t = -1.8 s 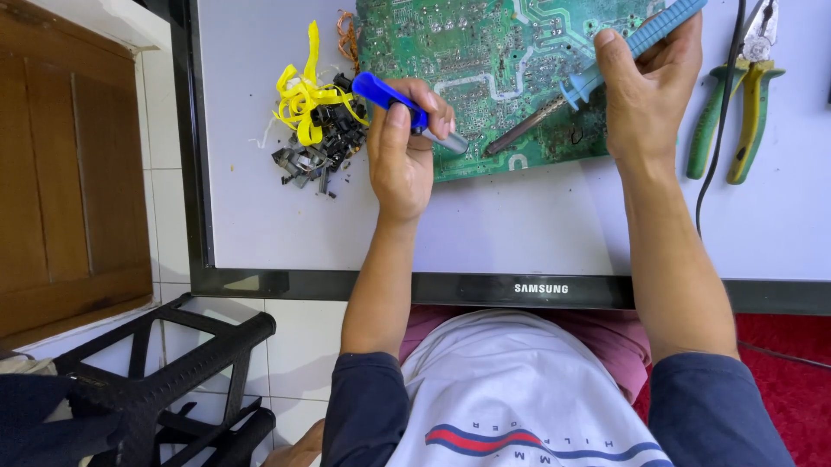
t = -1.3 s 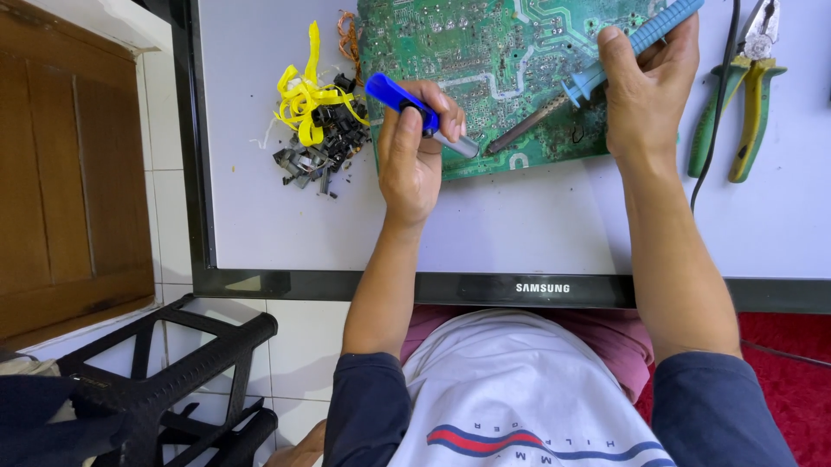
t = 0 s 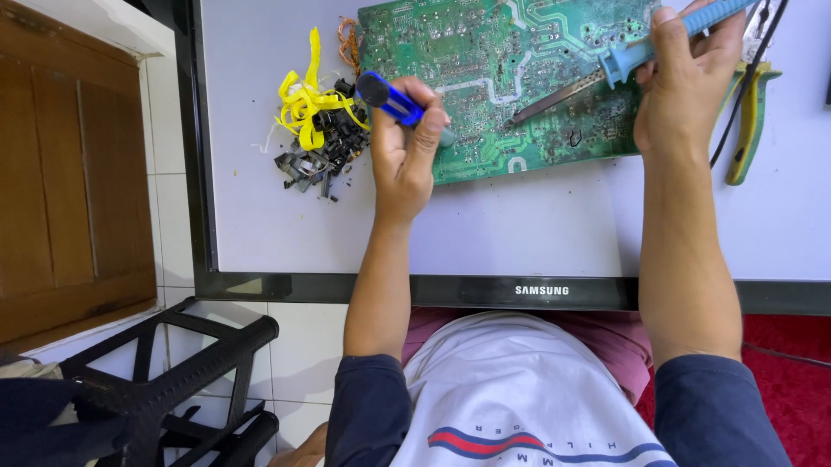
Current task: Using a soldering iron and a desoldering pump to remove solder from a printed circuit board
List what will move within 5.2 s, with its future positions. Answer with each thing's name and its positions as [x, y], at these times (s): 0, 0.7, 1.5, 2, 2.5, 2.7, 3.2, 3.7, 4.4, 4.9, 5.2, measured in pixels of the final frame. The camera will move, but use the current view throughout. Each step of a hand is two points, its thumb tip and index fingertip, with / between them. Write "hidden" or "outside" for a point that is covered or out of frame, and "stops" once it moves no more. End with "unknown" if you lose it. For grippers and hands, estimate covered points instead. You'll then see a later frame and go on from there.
light blue soldering iron: [632, 58] [609, 66] [601, 70] [594, 78] [596, 76] [597, 74] [602, 72] [596, 74] [602, 73] [625, 66] [609, 68]
blue desoldering pump: [406, 110] [413, 132] [424, 109] [414, 108] [410, 110] [410, 109] [405, 109] [403, 108] [424, 113] [453, 111] [408, 105]
left hand: [438, 115]/[431, 98] [409, 130]/[436, 155] [429, 111]/[455, 114] [415, 106]/[442, 112] [413, 108]/[439, 113] [411, 108]/[438, 113] [405, 107]/[435, 112] [404, 105]/[431, 110] [441, 116]/[448, 99] [482, 117]/[483, 105] [449, 109]/[441, 91]
right hand: [663, 10]/[685, 19] [638, 20]/[659, 25] [623, 30]/[649, 27] [604, 51]/[637, 37] [610, 56]/[639, 35] [611, 52]/[640, 34] [626, 36]/[652, 26] [613, 54]/[639, 31] [622, 43]/[647, 26] [652, 32]/[671, 16] [636, 28]/[658, 19]

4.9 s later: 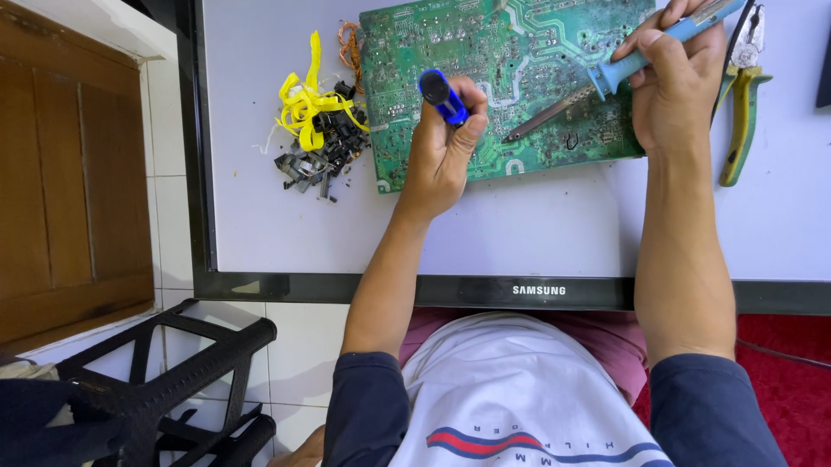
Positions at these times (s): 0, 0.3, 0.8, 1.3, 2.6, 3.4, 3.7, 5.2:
light blue soldering iron: [622, 69] [606, 70] [611, 60] [614, 63] [610, 64] [587, 72] [596, 71] [600, 78]
blue desoldering pump: [453, 110] [409, 104] [399, 99] [402, 101] [394, 102] stops
left hand: [482, 116]/[483, 105] [449, 108]/[442, 90] [426, 95]/[420, 84] [432, 99]/[426, 89] [425, 99]/[421, 90] stops
right hand: [648, 35]/[667, 20] [633, 32]/[654, 22] [644, 17]/[660, 16] [647, 17]/[661, 19] [646, 20]/[661, 23] [619, 30]/[637, 29] [628, 27]/[644, 29] [629, 39]/[645, 31]

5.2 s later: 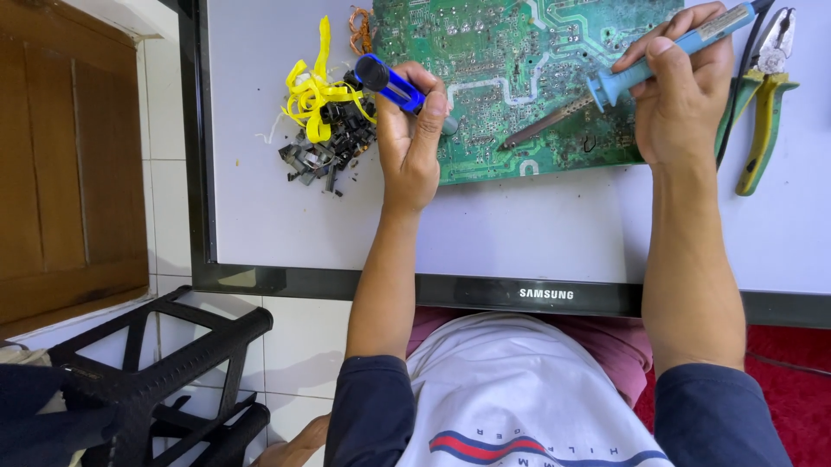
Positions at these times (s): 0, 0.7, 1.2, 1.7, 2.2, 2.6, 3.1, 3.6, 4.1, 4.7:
light blue soldering iron: [622, 80] [610, 79] [609, 77] [608, 74] [616, 71] [607, 82] [614, 78] [624, 72] [605, 82] [609, 83]
right hand: [655, 41]/[673, 33] [640, 36]/[660, 33] [639, 33]/[659, 32] [646, 24]/[658, 38] [667, 36]/[675, 33] [646, 41]/[660, 35] [653, 37]/[671, 32] [669, 27]/[683, 30] [643, 41]/[660, 37] [646, 37]/[658, 36]

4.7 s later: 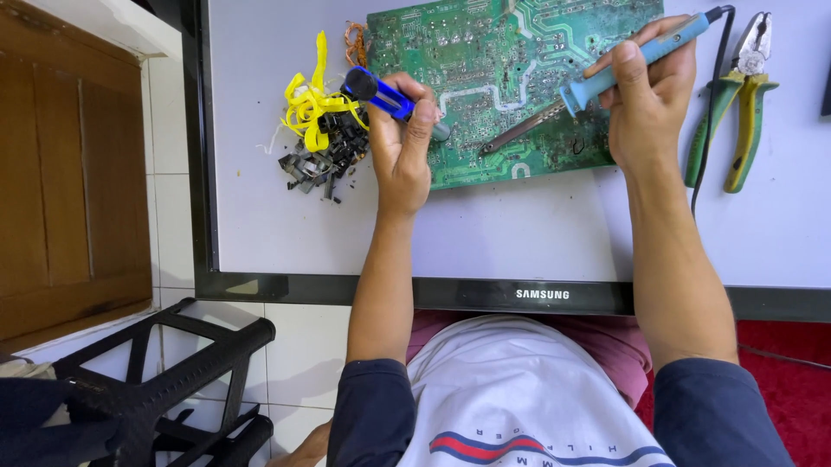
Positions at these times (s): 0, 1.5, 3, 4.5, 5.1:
light blue soldering iron: [593, 87] [585, 105] [620, 85] [593, 96] [596, 94]
blue desoldering pump: [395, 105] [392, 110] [404, 125] [401, 116] [398, 117]
left hand: [427, 104]/[423, 96] [408, 108]/[411, 88] [404, 127]/[425, 146] [397, 110]/[426, 111] [393, 109]/[422, 110]
right hand: [625, 42]/[637, 41] [587, 82]/[625, 66] [664, 35]/[671, 49] [629, 46]/[640, 55] [630, 48]/[643, 47]

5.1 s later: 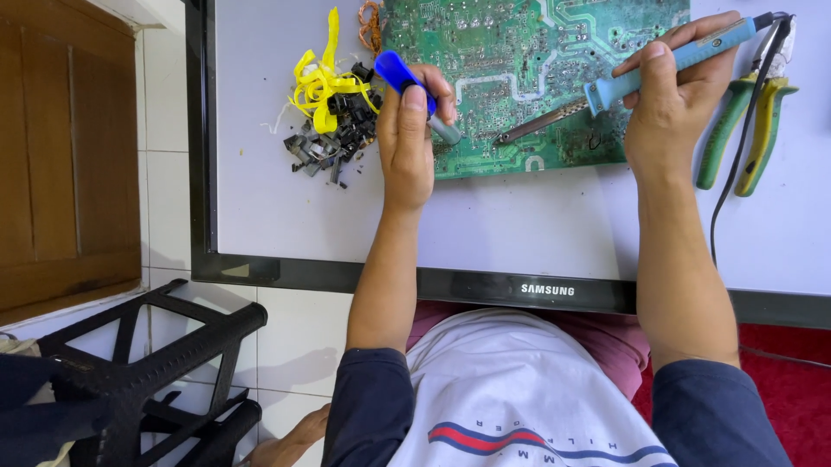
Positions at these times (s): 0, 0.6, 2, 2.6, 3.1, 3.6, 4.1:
light blue soldering iron: [618, 88] [632, 87] [617, 89] [618, 90] [616, 92] [615, 90] [642, 78]
blue desoldering pump: [421, 100] [432, 111] [414, 120] [432, 91] [420, 90] [418, 102] [454, 112]
left hand: [417, 91]/[446, 94] [428, 106]/[454, 104] [392, 135]/[438, 142] [442, 94]/[469, 92] [418, 81]/[448, 78] [409, 96]/[439, 94] [450, 102]/[477, 104]
right hand: [658, 43]/[671, 42] [675, 37]/[693, 32] [653, 46]/[668, 41] [643, 51]/[674, 34] [639, 64]/[673, 39] [639, 62]/[665, 39] [680, 36]/[703, 26]

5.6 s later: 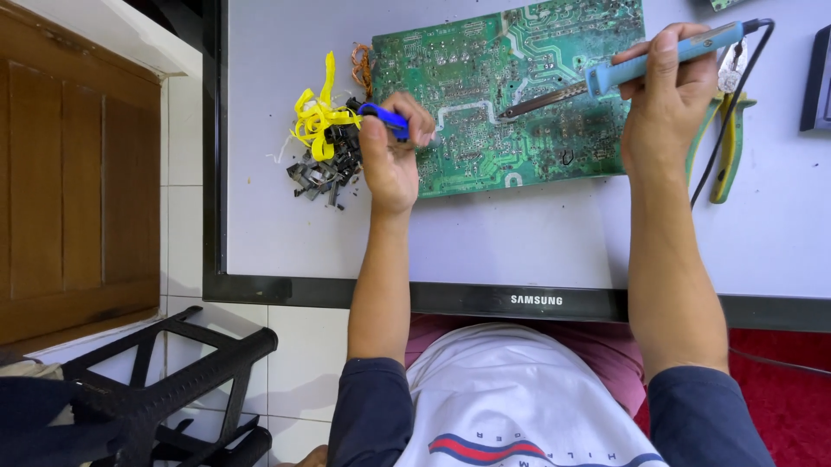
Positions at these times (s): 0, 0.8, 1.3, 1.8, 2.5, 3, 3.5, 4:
light blue soldering iron: [619, 74] [664, 39] [655, 70] [672, 64] [700, 86] [683, 58] [647, 80] [648, 76]
blue desoldering pump: [393, 125] [338, 131] [364, 130] [349, 124] [344, 129] [337, 134] [350, 137] [355, 129]
green printed circuit board: [508, 101] [508, 101] [510, 105] [512, 91] [520, 80] [510, 97] [504, 114] [501, 111]
left hand: [375, 121]/[416, 141] [354, 111]/[357, 103] [383, 117]/[373, 109] [378, 112]/[368, 93] [373, 114]/[352, 93] [369, 119]/[351, 92] [375, 128]/[365, 102] [377, 122]/[365, 98]
right hand: [669, 33]/[665, 38] [711, 23]/[689, 28] [698, 54]/[682, 62] [726, 57]/[703, 62] [766, 74]/[734, 76] [749, 44]/[719, 51] [697, 60]/[683, 69] [694, 59]/[676, 66]

